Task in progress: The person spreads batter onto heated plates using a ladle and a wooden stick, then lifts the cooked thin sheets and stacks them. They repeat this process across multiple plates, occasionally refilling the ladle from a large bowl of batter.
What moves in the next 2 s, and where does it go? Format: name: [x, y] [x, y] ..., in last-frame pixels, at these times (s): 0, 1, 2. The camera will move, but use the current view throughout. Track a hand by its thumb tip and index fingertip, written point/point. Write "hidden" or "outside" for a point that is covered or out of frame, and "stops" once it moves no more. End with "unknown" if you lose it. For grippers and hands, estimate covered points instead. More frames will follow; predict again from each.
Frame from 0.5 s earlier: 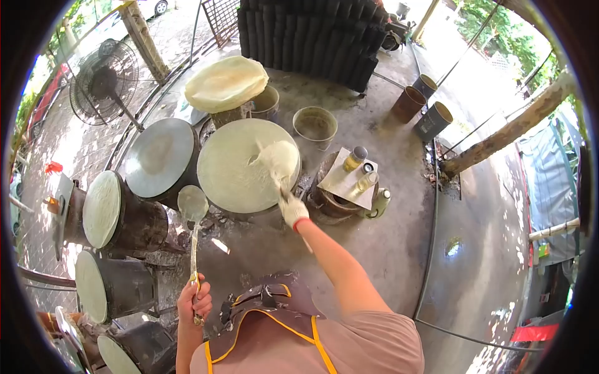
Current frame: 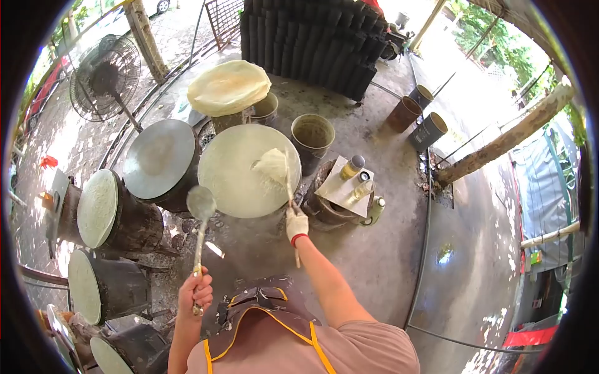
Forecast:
long-handled metal ladle: [200, 238] [238, 206] [144, 139]
wooden spreading stick: [291, 206] [278, 242] [201, 167]
left hand: [196, 274]/[203, 270] [251, 230]/[248, 230] [147, 170]/[148, 166]
right hand: [290, 208]/[292, 202] [272, 229]/[269, 227] [201, 177]/[204, 173]

